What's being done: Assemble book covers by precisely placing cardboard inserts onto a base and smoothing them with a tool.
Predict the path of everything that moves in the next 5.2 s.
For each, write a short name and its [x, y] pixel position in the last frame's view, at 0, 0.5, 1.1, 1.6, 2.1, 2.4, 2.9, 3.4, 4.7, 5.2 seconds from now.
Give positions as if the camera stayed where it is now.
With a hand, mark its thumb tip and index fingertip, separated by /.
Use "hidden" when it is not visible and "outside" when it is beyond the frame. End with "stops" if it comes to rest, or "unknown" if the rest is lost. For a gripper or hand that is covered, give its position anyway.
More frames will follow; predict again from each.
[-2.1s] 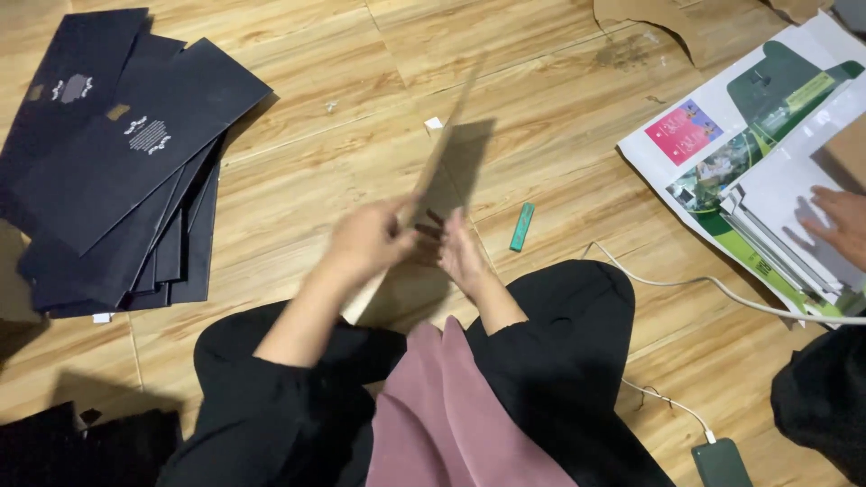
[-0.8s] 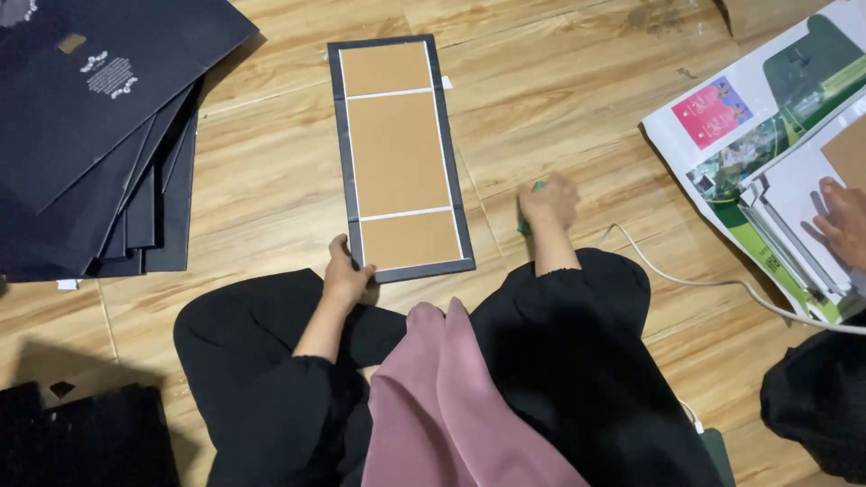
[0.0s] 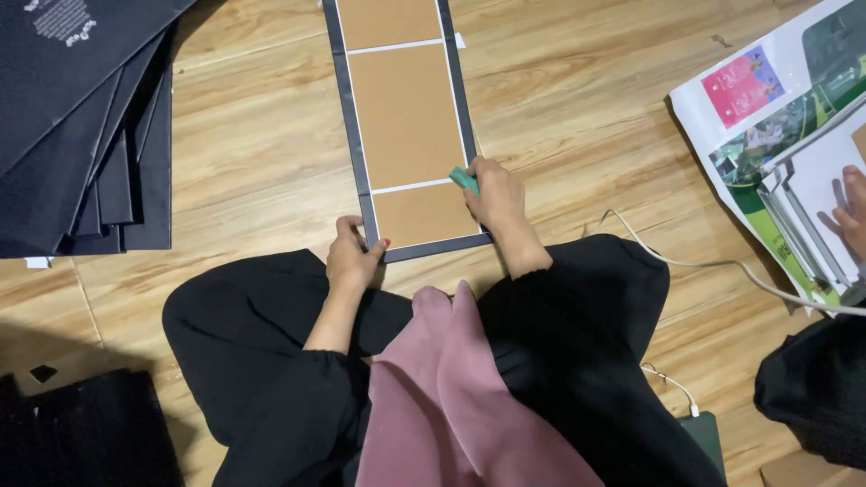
black book cover with cardboard inserts: [406, 116] [408, 124] [408, 105] [396, 127] [397, 129] [396, 131] [397, 140] [329, 194] stops
green smoothing tool: [468, 183] [495, 173] [496, 157] [401, 203] [403, 184] [489, 91] [532, 104] [475, 206] [493, 243] [530, 184]
left hand: [385, 242]/[359, 223] [386, 246]/[378, 246] [345, 218]/[321, 184] [385, 238]/[345, 183] [387, 239]/[344, 186] [389, 241]/[344, 190] [376, 224]/[343, 188] [423, 234]/[400, 192] [417, 236]/[395, 186] [337, 182]/[325, 119]
right hand: [470, 191]/[471, 176] [490, 182]/[498, 166] [493, 167]/[501, 152] [411, 212]/[405, 194] [414, 191]/[405, 182] [485, 103]/[495, 84] [529, 114]/[536, 100] [485, 210]/[472, 199] [506, 245]/[488, 235] [532, 188]/[534, 174]

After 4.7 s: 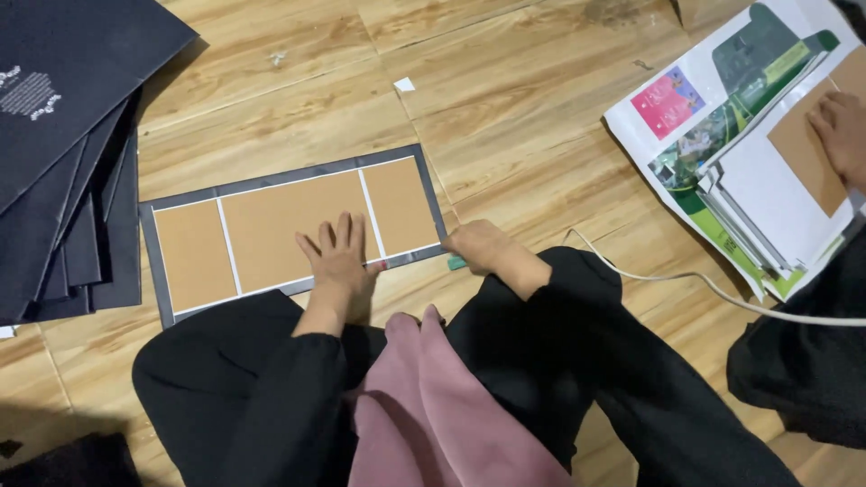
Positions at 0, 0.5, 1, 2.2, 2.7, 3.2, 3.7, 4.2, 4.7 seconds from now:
black book cover with cardboard inserts: [298, 231] [303, 228] [307, 242] [334, 169] [339, 163] [336, 162] [333, 169] [335, 173] [354, 179]
green smoothing tool: [460, 261] [488, 203] [490, 201] [410, 205] [382, 152] [400, 125] [351, 306] [396, 299] [413, 268]
left hand: [385, 262]/[360, 216] [305, 217]/[288, 160] [301, 242]/[280, 194] [352, 296]/[303, 223] [353, 306]/[303, 220] [350, 306]/[303, 220] [334, 314]/[301, 224] [277, 269]/[247, 251] [291, 274]/[260, 261]
right hand: [473, 261]/[455, 254] [491, 206]/[492, 193] [492, 204]/[489, 177] [417, 218]/[404, 201] [392, 158]/[380, 148] [404, 137]/[402, 121] [366, 312]/[353, 301] [402, 312]/[393, 289] [421, 298]/[415, 266]

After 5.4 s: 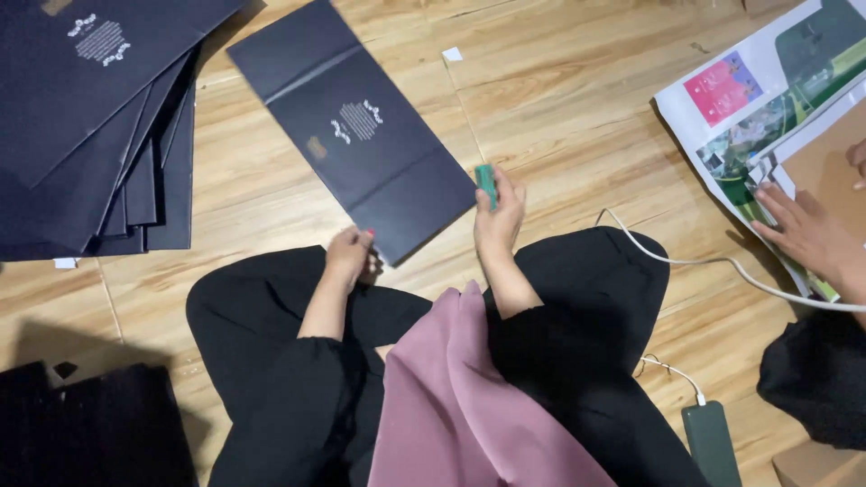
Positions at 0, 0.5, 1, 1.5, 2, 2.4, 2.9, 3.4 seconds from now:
black book cover with cardboard inserts: [355, 131] [351, 130] [343, 114] [403, 170] [399, 133] stops
green smoothing tool: [487, 185] [460, 201] [492, 174] [550, 170] [494, 183] [462, 189] [489, 208] [461, 227]
left hand: [372, 235]/[373, 243] [382, 230]/[384, 250] [384, 202]/[383, 213] [454, 217]/[416, 190] [404, 219]/[396, 152] [396, 220]/[380, 176] [393, 235]/[380, 182] [392, 235]/[379, 184]
right hand: [481, 192]/[494, 165] [462, 210]/[464, 194] [488, 181]/[498, 165] [549, 166]/[567, 158] [490, 191]/[498, 179] [461, 195]/[464, 181] [497, 218]/[501, 205] [477, 237]/[470, 219]

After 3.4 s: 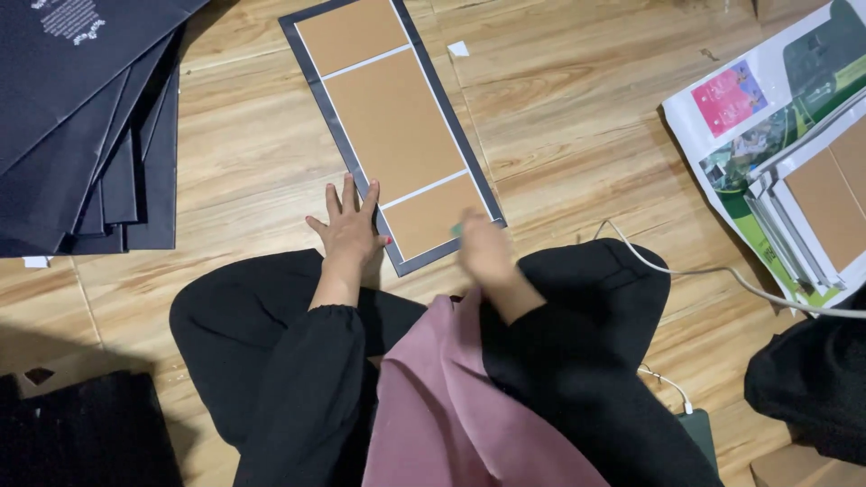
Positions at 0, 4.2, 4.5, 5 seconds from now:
black book cover with cardboard inserts: [394, 127] [49, 117] stops
green smoothing tool: [459, 233] [469, 194] [444, 197] [663, 137]
white-edged cover sheet with cardboard inserts: [836, 189] [836, 189] [836, 189] [616, 74]
right hand: [475, 243]/[468, 224] [468, 208]/[467, 180] [454, 211]/[448, 183] [637, 125]/[645, 144]

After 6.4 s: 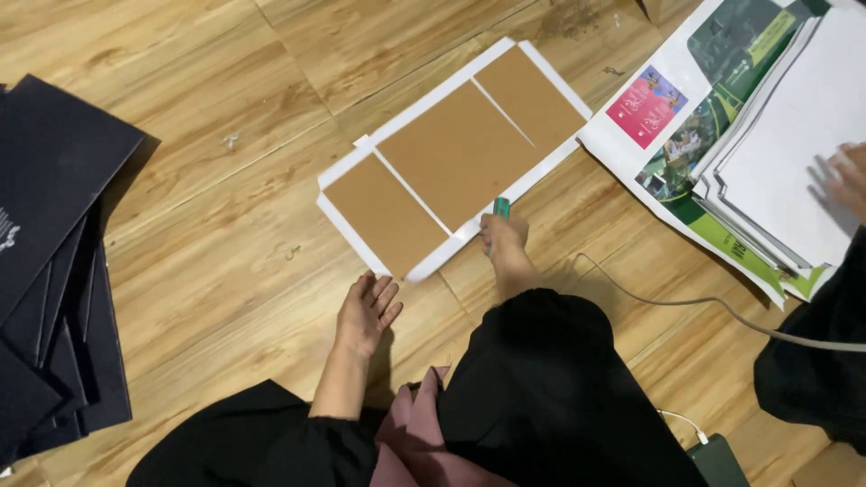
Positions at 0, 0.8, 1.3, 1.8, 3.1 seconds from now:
green smoothing tool: [501, 214] [405, 250] [426, 238] [424, 233] [406, 217]
white-edged cover sheet with cardboard inserts: [456, 154] [292, 261] [317, 244] [309, 221] [314, 179]
left hand: [363, 278]/[374, 274] [402, 323]/[408, 323] [446, 327]/[450, 335] [361, 268]/[373, 248] [325, 190]/[341, 143]
right hand: [481, 225]/[485, 224] [393, 269]/[400, 267] [406, 259]/[419, 250] [411, 258]/[429, 230] [404, 246]/[403, 204]

